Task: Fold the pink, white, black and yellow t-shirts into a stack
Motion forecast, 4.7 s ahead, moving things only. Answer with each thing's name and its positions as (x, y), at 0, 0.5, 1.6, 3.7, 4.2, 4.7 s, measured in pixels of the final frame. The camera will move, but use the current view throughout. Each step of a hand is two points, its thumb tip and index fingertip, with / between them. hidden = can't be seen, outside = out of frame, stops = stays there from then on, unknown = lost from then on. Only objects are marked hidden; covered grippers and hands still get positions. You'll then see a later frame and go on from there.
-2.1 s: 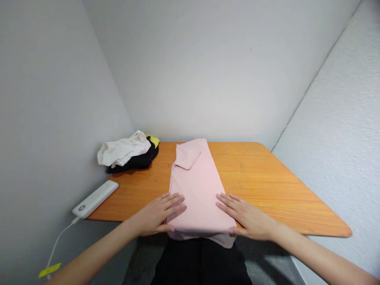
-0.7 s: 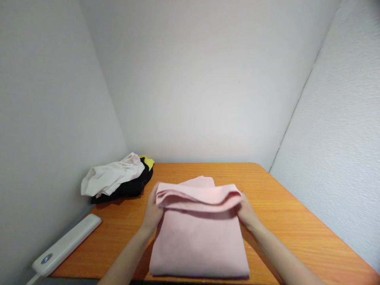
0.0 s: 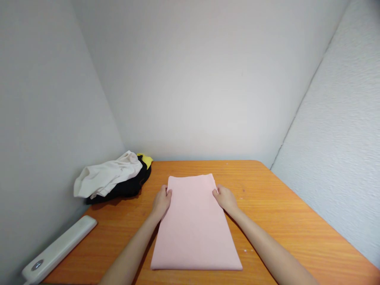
pink t-shirt: (195, 222) (194, 217) (215, 238) (316, 248) stops
white t-shirt: (108, 175) (108, 175) (108, 175) (108, 175) (111, 168) (163, 187)
left hand: (170, 189)/(169, 189) (195, 235)/(192, 210) (192, 204)/(186, 204) (176, 187)/(176, 172) (109, 172)/(109, 173) (163, 155)/(161, 163)
right hand: (215, 189)/(217, 193) (196, 241)/(200, 214) (254, 253)/(260, 254) unknown

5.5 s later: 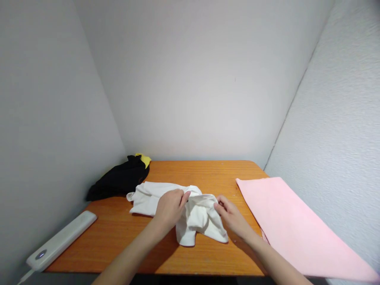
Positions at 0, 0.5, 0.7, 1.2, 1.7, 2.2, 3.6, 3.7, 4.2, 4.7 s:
white t-shirt: (184, 210) (191, 198) (199, 180) (193, 163) (195, 187) (194, 202) stops
left hand: (189, 195)/(184, 203) (180, 197)/(175, 198) (151, 158)/(148, 161) (92, 116)/(93, 107) (119, 101)/(120, 105) (143, 175)/(143, 174) (166, 172)/(164, 167) (167, 172)/(164, 168) (190, 199)/(188, 187) (190, 202)/(188, 189)
right hand: (214, 204)/(216, 211) (227, 171)/(225, 175) (244, 133)/(242, 138) unknown

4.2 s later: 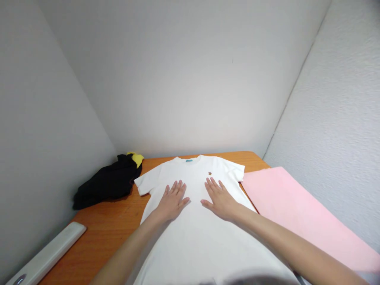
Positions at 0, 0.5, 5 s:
white t-shirt: (197, 218) (197, 218) (181, 224)
right hand: (202, 202)/(205, 184) (215, 203)/(222, 185) (152, 172)/(156, 171)

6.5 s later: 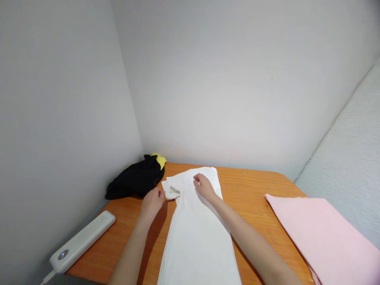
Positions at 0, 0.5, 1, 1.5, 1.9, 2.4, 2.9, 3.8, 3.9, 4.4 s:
white t-shirt: (197, 226) (198, 214) (196, 213) (197, 220) (195, 220) (197, 190) (193, 222) (195, 219) stops
left hand: (163, 191)/(162, 196) (170, 179)/(169, 178) (166, 172)/(165, 172) (170, 179)/(167, 180) (169, 180)/(166, 179) (169, 178)/(166, 178) (169, 179)/(165, 179) (183, 166)/(182, 170) (194, 169)/(193, 173) (192, 181)/(197, 179)
right hand: (195, 182)/(194, 179) (212, 169)/(212, 166) (207, 167)/(208, 165) (185, 193)/(185, 192) (179, 189)/(178, 190) (187, 199)/(167, 198) (211, 215)/(194, 200) (180, 201)/(189, 181) (181, 201)/(186, 185) (182, 202)/(184, 184)

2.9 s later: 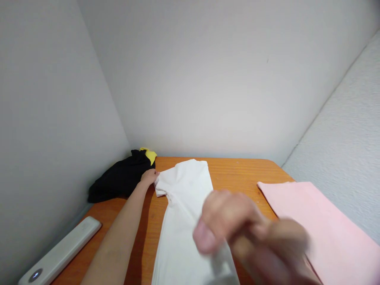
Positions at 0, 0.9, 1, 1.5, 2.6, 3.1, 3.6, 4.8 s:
white t-shirt: (187, 215) (190, 214) (190, 214) (190, 213) (190, 223) (199, 226) (208, 235) (215, 249)
left hand: (160, 175)/(157, 175) (175, 160)/(174, 165) (187, 163)/(186, 167) (185, 175)/(189, 172) (160, 195)/(162, 195) (173, 206)/(171, 210) (178, 208)/(174, 214) outside
right hand: (208, 227)/(185, 206) (173, 197)/(182, 175) (173, 198)/(179, 179) (174, 198)/(176, 179) (213, 191)/(215, 191) (216, 182)/(219, 182) (215, 214)/(217, 214) outside

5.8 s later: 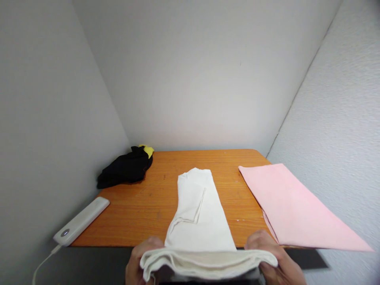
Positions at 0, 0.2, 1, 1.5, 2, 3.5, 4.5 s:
white t-shirt: (199, 226) (201, 220) (195, 196) (195, 198) (194, 201) (295, 198) (293, 198)
left hand: (153, 269)/(159, 253) (166, 202)/(165, 205) (174, 172)/(171, 173) (174, 209)/(171, 215) (180, 221)/(174, 237) (274, 164)/(267, 158) (287, 225)/(292, 217)
right hand: (255, 263)/(246, 263) (238, 201)/(236, 204) (210, 170)/(214, 171) (192, 190)/(198, 177) (194, 193)/(198, 179) (331, 213)/(341, 214) (339, 214)/(340, 215)

